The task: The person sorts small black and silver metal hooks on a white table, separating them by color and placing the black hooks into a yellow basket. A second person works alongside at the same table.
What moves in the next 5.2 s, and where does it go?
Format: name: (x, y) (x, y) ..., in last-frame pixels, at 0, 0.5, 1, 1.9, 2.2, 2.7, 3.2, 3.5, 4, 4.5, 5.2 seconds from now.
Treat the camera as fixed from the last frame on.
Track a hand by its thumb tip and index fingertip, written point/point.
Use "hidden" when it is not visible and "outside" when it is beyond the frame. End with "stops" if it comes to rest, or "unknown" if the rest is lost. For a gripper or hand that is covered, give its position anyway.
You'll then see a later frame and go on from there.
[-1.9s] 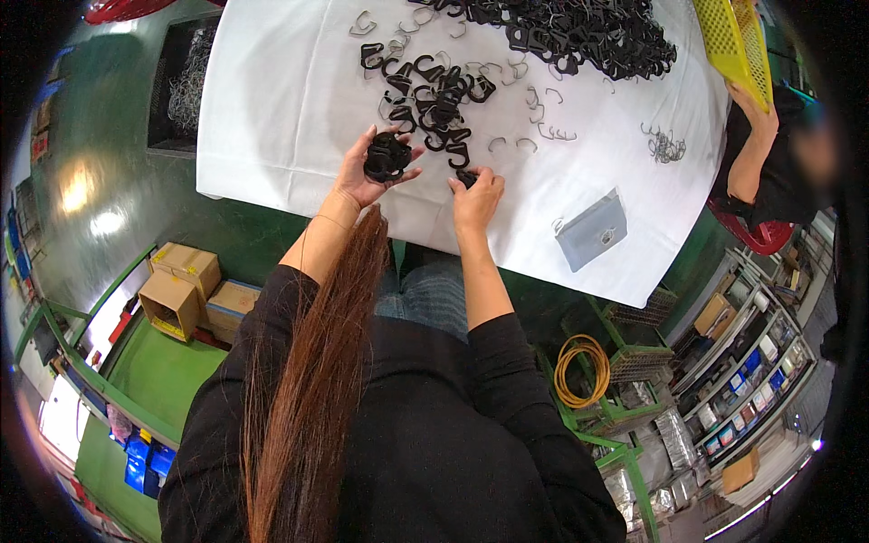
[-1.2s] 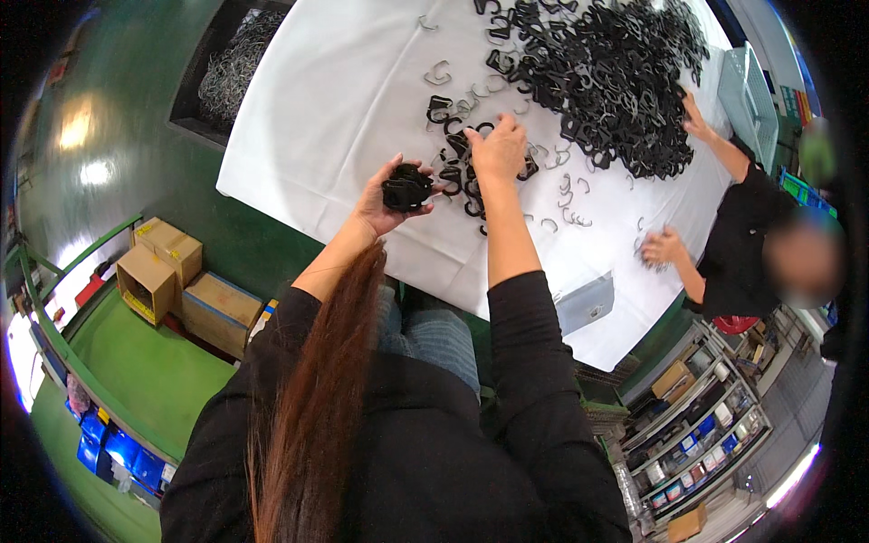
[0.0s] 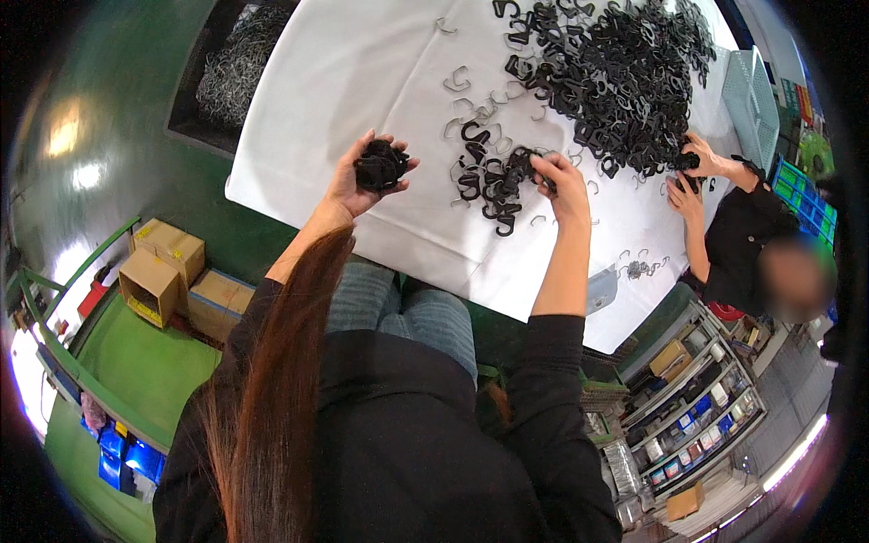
bunch of black hooks: (380, 164) (397, 164) (395, 164) (390, 164) (391, 170) (407, 184) (415, 185) (536, 249) (620, 334) (628, 318) (628, 318)
small pile of silver hooks: (637, 269) (637, 269) (637, 269) (637, 269) (637, 269) (637, 269) (637, 269) (637, 269) (637, 269) (658, 253) (537, 227)
small handful of black hooks: hidden hidden hidden hidden hidden (487, 145) (532, 202) (585, 296) (612, 349) hidden hidden
left hand: (367, 132)/(387, 139) (389, 127)/(407, 138) (387, 127)/(404, 137) (380, 126)/(402, 136) (380, 133)/(401, 141) (399, 147)/(419, 158) (410, 148)/(431, 159) (554, 219)/(558, 237) (635, 319)/(629, 328) (632, 230)/(646, 222) (507, 238)/(531, 224)
right hand: (534, 159)/(540, 161) (490, 172)/(506, 175) (510, 136)/(530, 135) (477, 147)/(485, 128) (482, 155)/(493, 141) (481, 141)/(501, 132) (521, 183)/(521, 185) (594, 286)/(587, 282) (622, 344)/(616, 347) (628, 280)/(640, 276) (553, 221)/(560, 207)

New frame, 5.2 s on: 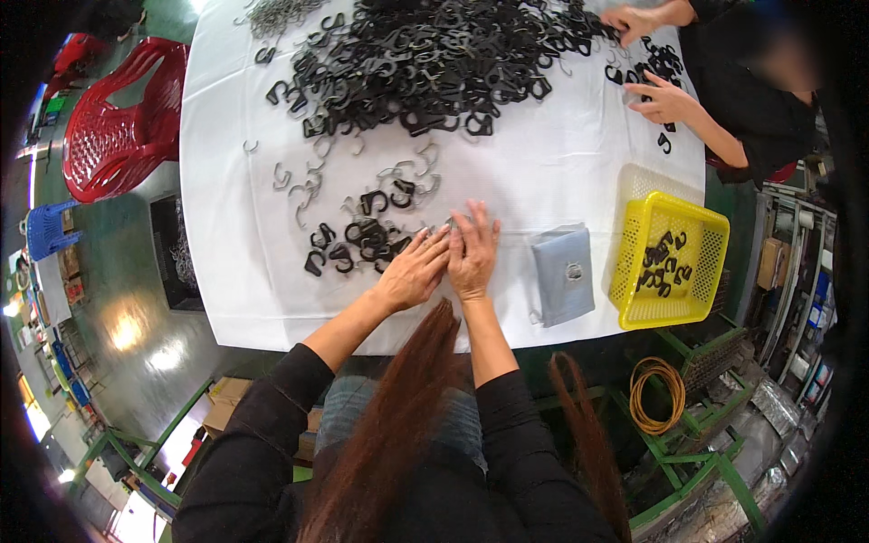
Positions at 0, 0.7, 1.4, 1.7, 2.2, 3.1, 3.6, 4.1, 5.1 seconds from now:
small pile of silver hooks: (443, 247) (418, 302) stops
small handful of black hooks: hidden hidden (404, 228) (429, 259) (424, 239) (402, 210) (467, 219) (594, 285) hidden
small handful of black hooks: hidden hidden (314, 232) (306, 236) (326, 224) (367, 222) (408, 228) (453, 235) hidden
left hand: (438, 274)/(453, 245) (381, 215)/(378, 191) (321, 229)/(322, 218) (300, 214)/(315, 220) (335, 221)/(328, 218) (386, 234)/(366, 219) (361, 219)/(357, 218) (458, 225)/(439, 233) (353, 273)/(340, 258)
right hand: (457, 228)/(456, 209) (408, 241)/(413, 218) (405, 231)/(416, 221) (405, 233)/(413, 241) (405, 241)/(420, 240) (394, 217)/(412, 199) (453, 218)/(465, 219) (594, 281)/(593, 295) (421, 269)/(415, 249)

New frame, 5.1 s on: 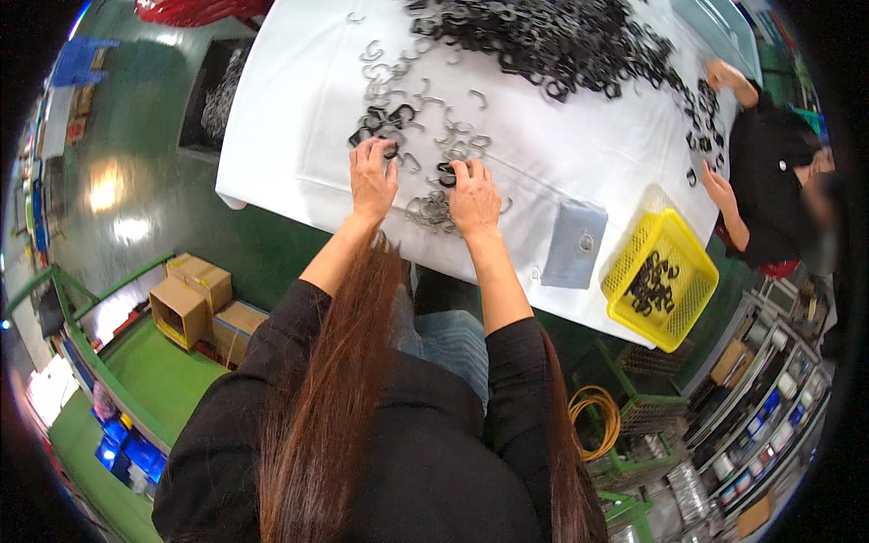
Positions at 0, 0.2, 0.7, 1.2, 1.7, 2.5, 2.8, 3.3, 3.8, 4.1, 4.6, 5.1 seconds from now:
small handful of black hooks: (447, 174) (451, 168) (453, 183) (471, 138) (422, 127) (448, 160) (563, 229) (667, 298) hidden hidden hidden hidden
small handful of black hooks: (372, 126) (376, 126) (377, 109) (355, 114) (333, 124) (364, 144) (389, 130) (663, 285) hidden hidden hidden hidden
left hand: (395, 162)/(391, 142) (393, 150)/(391, 126) (374, 104)/(364, 112) (361, 98)/(365, 104) (343, 113)/(348, 116) (369, 153)/(354, 146) (397, 136)/(384, 135) (653, 286)/(661, 275) (446, 244)/(471, 225) (437, 233)/(459, 208) stops
right hand: (456, 185)/(461, 164) (459, 175)/(460, 163) (460, 185)/(476, 175) (481, 128)/(477, 135) (432, 127)/(438, 114) (452, 144)/(457, 149) (575, 214)/(573, 218) (665, 288)/(670, 291) (642, 302)/(646, 301) (638, 295)/(643, 287) (630, 302)/(633, 301) (638, 297)/(638, 293)

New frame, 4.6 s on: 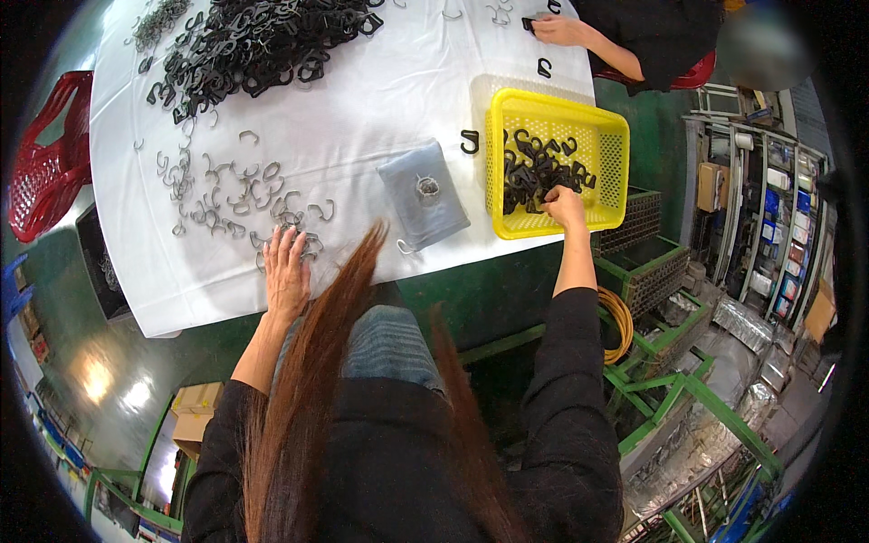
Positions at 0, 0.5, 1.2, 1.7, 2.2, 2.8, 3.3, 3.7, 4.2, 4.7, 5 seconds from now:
small pile of silver hooks: (288, 239) (288, 239) (288, 247) (233, 202) (202, 222) (157, 223) (154, 237) (144, 233) hidden hidden hidden
black hook: (470, 141) (470, 141) (470, 141) (478, 138) (503, 118) hidden hidden hidden hidden hidden hidden
left hand: (304, 264)/(302, 234) (299, 266)/(299, 239) (345, 268)/(356, 238) (266, 149)/(247, 127) (337, 257)/(347, 231) (188, 215)/(174, 193) (238, 252)/(237, 225) (178, 199)/(167, 177) (112, 239)/(100, 229) (175, 256)/(163, 233) (120, 260)/(104, 250)
right hand: (544, 201)/(549, 199) (551, 192)/(549, 187) (366, 166)/(370, 149) (468, 144)/(483, 131) (489, 121)/(500, 116) (228, 151)/(217, 125) (147, 185)/(136, 166) (142, 174)/(137, 162) (210, 190)/(211, 175) (201, 175)/(201, 164) (162, 104)/(155, 90)

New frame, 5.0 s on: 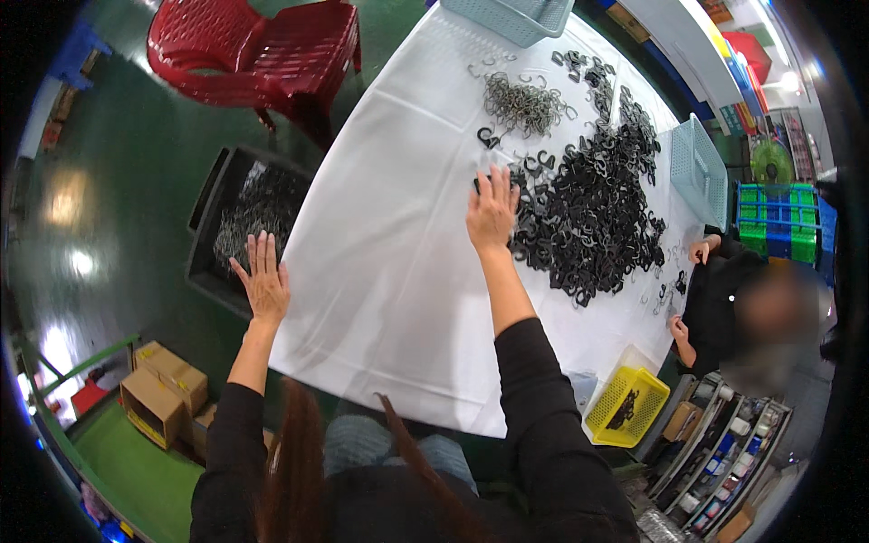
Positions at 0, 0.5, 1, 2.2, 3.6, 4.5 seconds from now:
large pile of silver hooks: (523, 105) (523, 105) (511, 113) (437, 187) hidden hidden
left hand: (286, 262)/(276, 233) (416, 135)/(420, 106) (428, 125)/(425, 98) (429, 115)/(414, 90) (379, 347)/(390, 320) (462, 220)/(457, 193)
right hand: (474, 194)/(480, 174) (543, 186)/(555, 175) (544, 89)/(552, 82) (530, 120)/(539, 112) (331, 209)/(342, 186) (555, 315)/(567, 307)

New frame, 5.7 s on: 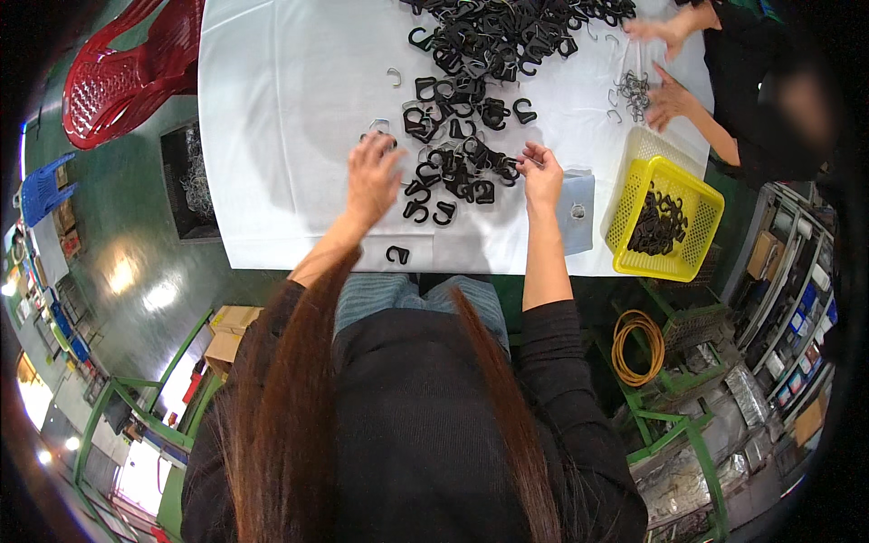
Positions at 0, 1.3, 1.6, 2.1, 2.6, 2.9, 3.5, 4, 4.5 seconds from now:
small handful of black hooks: hidden (527, 109) (530, 112) (503, 165) (483, 163) (484, 147) (482, 149) (663, 239) hidden
small handful of black hooks: hidden hidden hidden (356, 103) (378, 115) (359, 142) (383, 132) (660, 226) hidden
left hand: (399, 172)/(404, 154) (364, 147)/(352, 133) (426, 101)/(408, 82) (371, 109)/(372, 100) (383, 103)/(385, 86) (366, 115)/(378, 117) (399, 142)/(390, 137) (659, 224)/(660, 218) (506, 181)/(510, 152)
right hand: (523, 157)/(525, 144) (515, 114)/(535, 114) (519, 118)/(536, 114) (492, 142)/(498, 147) (471, 151)/(480, 150) (465, 142)/(476, 135) (469, 143)/(480, 142) (661, 228)/(662, 231) (540, 187)/(547, 170)

